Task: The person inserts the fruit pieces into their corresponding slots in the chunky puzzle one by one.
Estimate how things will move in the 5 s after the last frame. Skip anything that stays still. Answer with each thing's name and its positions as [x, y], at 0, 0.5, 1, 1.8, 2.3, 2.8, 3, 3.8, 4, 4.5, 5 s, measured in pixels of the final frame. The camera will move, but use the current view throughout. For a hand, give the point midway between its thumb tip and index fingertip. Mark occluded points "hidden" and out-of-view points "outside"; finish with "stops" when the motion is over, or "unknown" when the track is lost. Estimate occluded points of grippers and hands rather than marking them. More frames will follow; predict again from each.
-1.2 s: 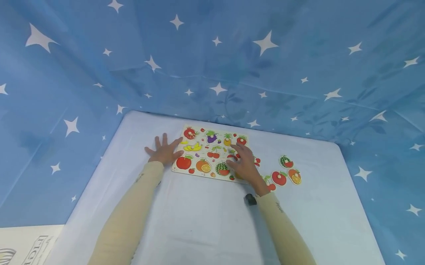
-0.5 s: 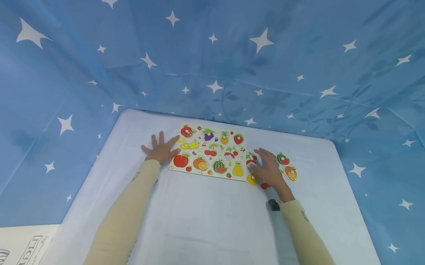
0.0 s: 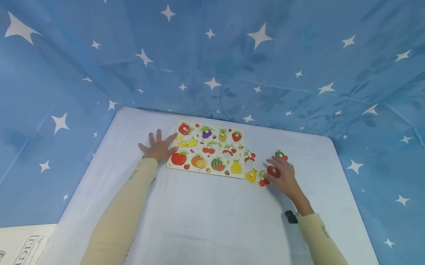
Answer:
red cherries puzzle piece: [263, 178] [263, 178] [263, 178] [260, 173] [250, 167] [233, 159] [227, 155] [209, 148] stops
right hand: [269, 168] [264, 181] [265, 180] [264, 173] [254, 166] [236, 159] [230, 156] [213, 147] [211, 146] [210, 146] [209, 143]

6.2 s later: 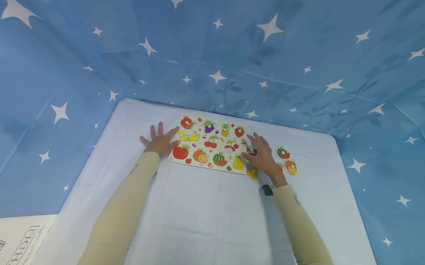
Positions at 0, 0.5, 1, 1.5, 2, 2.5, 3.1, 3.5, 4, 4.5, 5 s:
red and white lychee puzzle piece: [252, 152] [252, 152] [252, 152] [253, 153] [255, 152] [249, 148] [233, 146] stops
right hand: [248, 145] [259, 151] [255, 154] [256, 153] [260, 151] [253, 146] [238, 144] [234, 145] stops

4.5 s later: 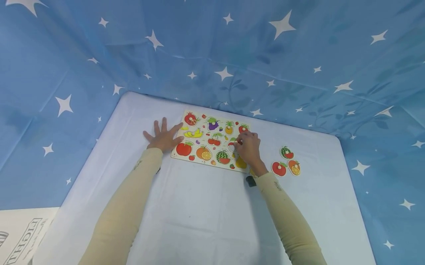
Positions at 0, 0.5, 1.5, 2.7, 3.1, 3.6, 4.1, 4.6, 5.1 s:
red apple puzzle piece: [279, 169] [279, 169] [279, 169] [279, 169] [279, 169] [279, 169] [278, 167] [275, 164] [265, 157]
right hand: [238, 143] [238, 143] [254, 141] [290, 154] [285, 163] [283, 168] [282, 166] [280, 162] [269, 155]

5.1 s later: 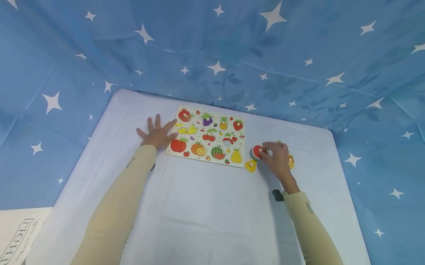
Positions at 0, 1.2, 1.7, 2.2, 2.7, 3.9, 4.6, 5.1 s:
red apple puzzle piece: [259, 152] [198, 144] [180, 144] stops
right hand: [264, 150] [202, 143] [183, 143] [178, 143] [179, 143] [183, 139] [235, 140] [277, 146]

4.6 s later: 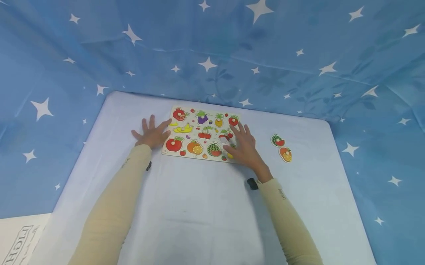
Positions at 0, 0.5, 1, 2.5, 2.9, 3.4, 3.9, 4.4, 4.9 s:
orange fruit puzzle piece: [286, 155] [286, 155] [286, 155] [281, 149] [270, 145] [251, 140] [224, 139] [201, 143] [192, 146]
right hand: [230, 136] [273, 140] [296, 147] [287, 148] [275, 145] [255, 141] [227, 139] [205, 143] [195, 146]

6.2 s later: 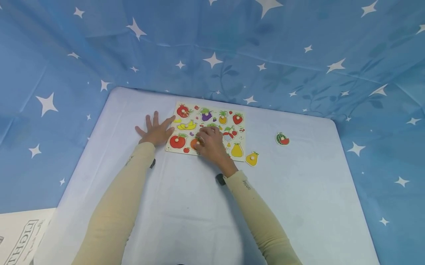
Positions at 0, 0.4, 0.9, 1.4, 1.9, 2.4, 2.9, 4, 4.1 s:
right hand: [198, 141] [201, 137] [225, 137] [256, 137] [279, 133] [286, 136] [286, 139] stops

